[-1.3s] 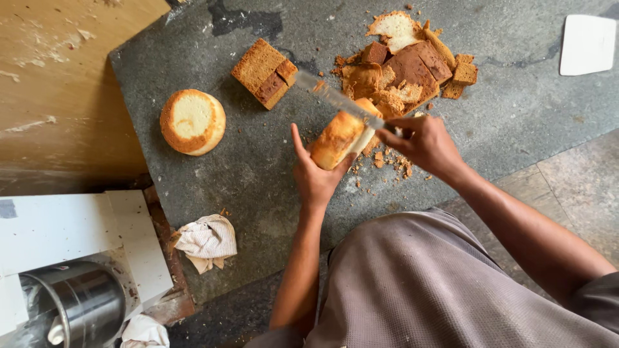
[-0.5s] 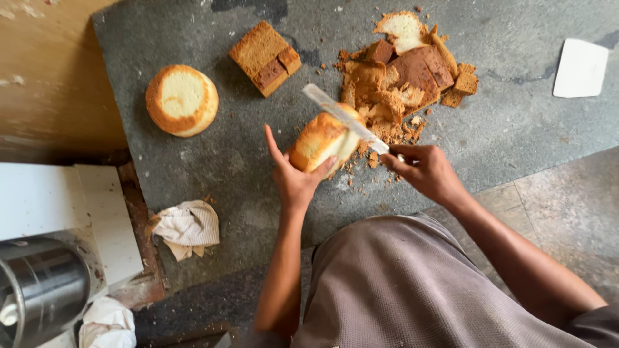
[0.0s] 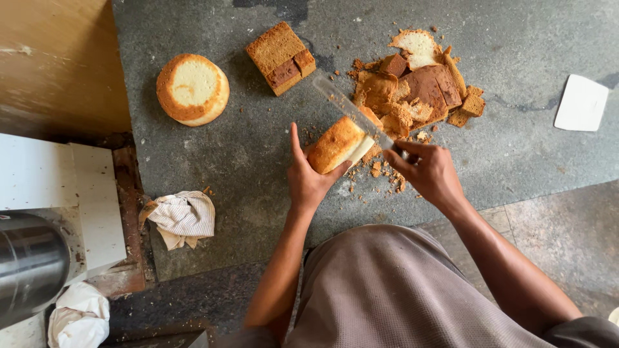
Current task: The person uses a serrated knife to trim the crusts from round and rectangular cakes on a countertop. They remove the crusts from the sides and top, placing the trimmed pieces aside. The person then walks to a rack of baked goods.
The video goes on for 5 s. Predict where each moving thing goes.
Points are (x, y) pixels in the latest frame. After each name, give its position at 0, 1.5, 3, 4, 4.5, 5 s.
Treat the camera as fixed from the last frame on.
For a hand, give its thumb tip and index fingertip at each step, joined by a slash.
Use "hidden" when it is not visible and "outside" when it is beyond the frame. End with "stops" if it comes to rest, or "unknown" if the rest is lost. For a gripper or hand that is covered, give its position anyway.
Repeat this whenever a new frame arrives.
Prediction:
serrated knife with green handle: (366, 123) (384, 156) (364, 144) (366, 121) (365, 124) (375, 130)
round sponge cake: (343, 143) (289, 171) (297, 163) (323, 151) (326, 154) (307, 161)
left hand: (349, 161)/(287, 123) (277, 185)/(266, 173) (284, 163)/(257, 159) (304, 163)/(299, 164) (318, 140)/(296, 150) (300, 157)/(279, 156)
right hand: (387, 156)/(393, 146) (392, 172)/(387, 170) (376, 177)/(376, 159) (364, 151)/(364, 140) (361, 150)/(360, 142) (376, 154)/(379, 146)

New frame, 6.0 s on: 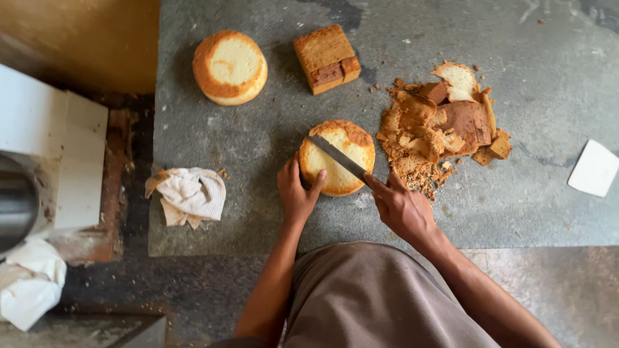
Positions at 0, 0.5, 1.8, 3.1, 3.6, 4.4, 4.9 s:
serrated knife with green handle: (358, 171) (359, 155) (383, 161) (405, 159) (385, 170) (371, 157) (368, 161)
left hand: (325, 173)/(297, 153) (325, 172)/(296, 153) (352, 153)/(333, 125) (351, 161)/(335, 135) (316, 167)/(299, 149) (310, 169)/(298, 155) (308, 169)/(297, 156)
right hand: (374, 190)/(364, 173) (376, 184)/(369, 166) (400, 198)/(399, 177) (420, 198)/(417, 191) (400, 188)/(405, 209) (383, 173)/(391, 196) (380, 176)/(388, 197)

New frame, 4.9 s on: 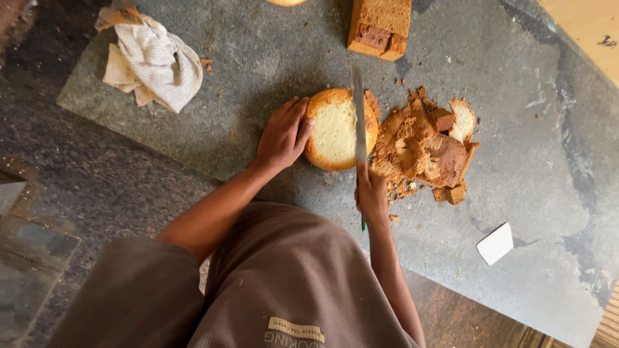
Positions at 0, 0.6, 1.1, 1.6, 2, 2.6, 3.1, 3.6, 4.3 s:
serrated knife with green handle: (361, 145) (363, 168) (366, 165) (362, 158) (361, 176) (351, 177) (346, 172) (341, 164) (337, 162)
right hand: (363, 164)/(357, 187) (367, 187)/(359, 208) (365, 183)/(358, 206) (362, 176)/(356, 200) (359, 199)/(353, 222) (352, 197)/(346, 222) (347, 192)/(341, 218) (342, 184)/(335, 208) (340, 182)/(337, 208)

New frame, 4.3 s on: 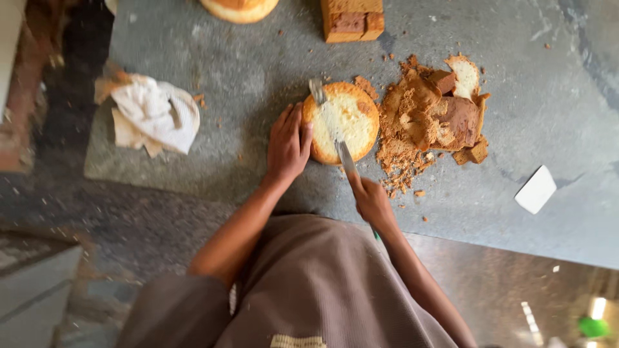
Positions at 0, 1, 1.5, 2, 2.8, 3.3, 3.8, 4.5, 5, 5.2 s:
serrated knife with green handle: (345, 159) (333, 154) (404, 162) (391, 152) (375, 132) (349, 147) (428, 154) (393, 157) (253, 142) (275, 116)
round sponge cake: (340, 123) (338, 125) (337, 126) (340, 129) (334, 120) (337, 119) (360, 122) (324, 115) (177, 127) (162, 111)
left hand: (309, 127)/(299, 108) (314, 126)/(290, 100) (325, 116)/(301, 88) (360, 118)/(348, 90) (318, 117)/(291, 93) (308, 92)/(289, 94) (365, 117)/(333, 103) (328, 142)/(309, 105) (134, 127)/(135, 107) (112, 101)/(117, 82)
right hand: (353, 177)/(357, 203) (348, 179)/(349, 199) (405, 180)/(394, 198) (387, 170)/(376, 180) (373, 152)/(373, 172) (353, 164)/(355, 181) (415, 190)/(410, 205) (382, 187)/(399, 176) (260, 153)/(262, 150) (288, 144)/(291, 147)

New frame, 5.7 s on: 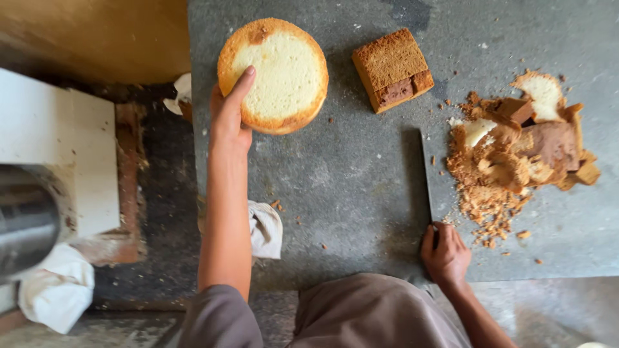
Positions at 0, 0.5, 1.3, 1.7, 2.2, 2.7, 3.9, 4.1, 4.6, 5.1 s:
serrated knife with green handle: (428, 201) (430, 200) (430, 203) (431, 199) (295, 226) (438, 211) (467, 208) (470, 196) (519, 170) (438, 145)
striped white cloth: (263, 229) (263, 229) (263, 229) (263, 229) (228, 270) (225, 255) (235, 222) stops
pile of cake trimmings: (517, 147) (517, 147) (517, 147) (517, 147) (517, 147) (517, 147) (517, 147) (521, 146) (553, 133) (546, 133)
left hand: (249, 74)/(245, 63) (263, 65)/(233, 61) (296, 47)/(275, 23) (282, 138)/(244, 109) (246, 266)/(225, 257) (232, 252)/(210, 239) (357, 217)/(338, 197) (357, 212)/(337, 198) (357, 208)/(338, 194) (358, 207)/(338, 194)
right hand: (430, 227)/(434, 226) (431, 225)/(435, 223) (429, 227)/(436, 225) (434, 228)/(438, 226) (311, 247)/(312, 243) (432, 225)/(437, 225) (470, 239)/(475, 241) (474, 221)/(479, 226) (522, 174)/(525, 179) (447, 155)/(446, 157)

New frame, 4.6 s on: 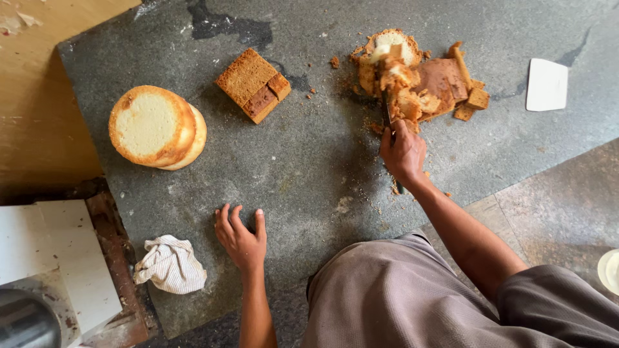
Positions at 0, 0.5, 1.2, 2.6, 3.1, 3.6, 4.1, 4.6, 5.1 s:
serrated knife with green handle: (390, 126) (318, 131) (398, 185) (316, 176) (340, 139) stops
left hand: (258, 212)/(239, 206) (257, 211)/(237, 206) (249, 213)/(238, 208) (238, 221)/(222, 215) (239, 216)/(223, 209) (252, 147)/(229, 142) (257, 108)/(227, 104) (258, 107)/(226, 102) (255, 107)/(215, 98)
right hand: (387, 129)/(392, 132) (322, 138)/(324, 139) (425, 187)/(418, 188) (328, 192)/(333, 191) (315, 134)/(321, 105) (288, 94)/(279, 61) (280, 92)/(276, 60) (284, 90)/(282, 62) (270, 95)/(267, 58)

